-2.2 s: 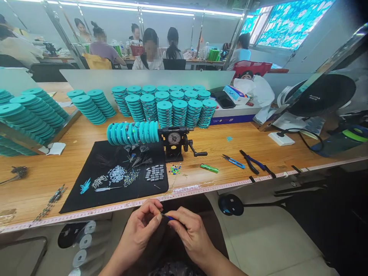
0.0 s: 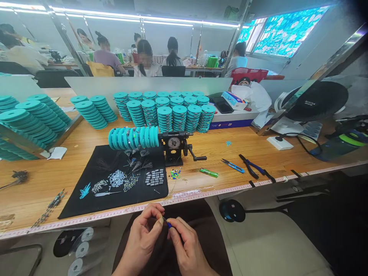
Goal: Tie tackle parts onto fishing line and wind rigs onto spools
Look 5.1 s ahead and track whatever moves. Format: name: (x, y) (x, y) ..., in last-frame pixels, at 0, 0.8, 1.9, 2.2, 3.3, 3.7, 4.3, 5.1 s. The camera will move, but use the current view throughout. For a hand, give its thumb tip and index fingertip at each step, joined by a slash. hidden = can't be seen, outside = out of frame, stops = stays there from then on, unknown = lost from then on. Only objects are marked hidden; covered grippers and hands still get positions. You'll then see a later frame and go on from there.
blue pen-shaped tool: (170, 225) (175, 228) (175, 239) (175, 243) (229, 179) stops
black and dark blue pliers: (251, 166) (251, 166) (251, 166) (251, 166) (251, 166) (252, 166) (197, 228) (211, 210)
fishing line rig with small tackle: (163, 219) (163, 218) (166, 230) (168, 233) (177, 230) (180, 230) (176, 221) (188, 237)
left hand: (164, 216)/(162, 224) (162, 223)/(166, 206) (164, 232)/(169, 210) (166, 237)/(172, 214) unknown
right hand: (172, 229)/(163, 228) (177, 230)/(171, 224) (177, 240)/(169, 232) (181, 245)/(171, 235) (228, 177)/(225, 175) (251, 167)/(253, 169) (203, 238)/(192, 245) (208, 219)/(201, 230)

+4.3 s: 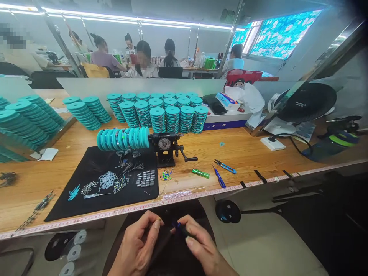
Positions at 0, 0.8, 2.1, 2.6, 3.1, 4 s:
black and dark blue pliers: (182, 229) (198, 210) (180, 241) (208, 211) (245, 166) (239, 166)
green lighter: (201, 173) (201, 173) (201, 173) (201, 173) (201, 173) (187, 198)
fishing line rig with small tackle: (161, 222) (173, 238) (167, 221) (164, 219) (162, 217) (165, 225)
left hand: (161, 223)/(162, 231) (165, 238)/(168, 249) (162, 229)/(167, 232) unknown
right hand: (187, 239)/(176, 246) (195, 219)/(188, 231) (180, 243)/(181, 261) (210, 213)/(200, 222) (240, 166)/(240, 167) (184, 203)/(182, 201)

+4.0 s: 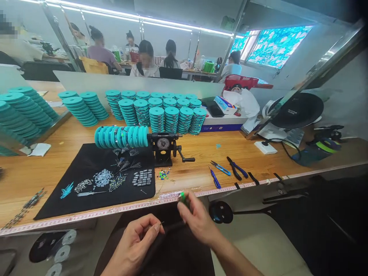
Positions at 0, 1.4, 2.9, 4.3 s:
green lighter: (183, 198) (171, 232) (201, 176) (201, 176)
left hand: (162, 223)/(160, 238) (167, 222)/(163, 236) (163, 216)/(160, 227) (165, 219)/(164, 229)
right hand: (180, 202)/(178, 200) (170, 216)/(170, 241) (167, 220)/(167, 216) (167, 217)/(170, 226)

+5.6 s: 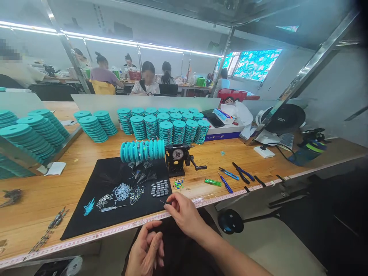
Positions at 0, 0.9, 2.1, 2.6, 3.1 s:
fishing line rig with small tackle: (160, 232) (152, 223) (167, 189) (160, 143) (161, 144)
small metal pin: (163, 202) (155, 217) hidden hidden hidden
left hand: (161, 230)/(160, 226) (154, 225)/(158, 232) (168, 194)/(169, 194) (160, 150)/(162, 152) (161, 152)/(163, 155)
right hand: (166, 208)/(168, 209) (159, 211)/(160, 210) (173, 178)/(167, 180) (163, 137)/(161, 139) (162, 137)/(161, 140)

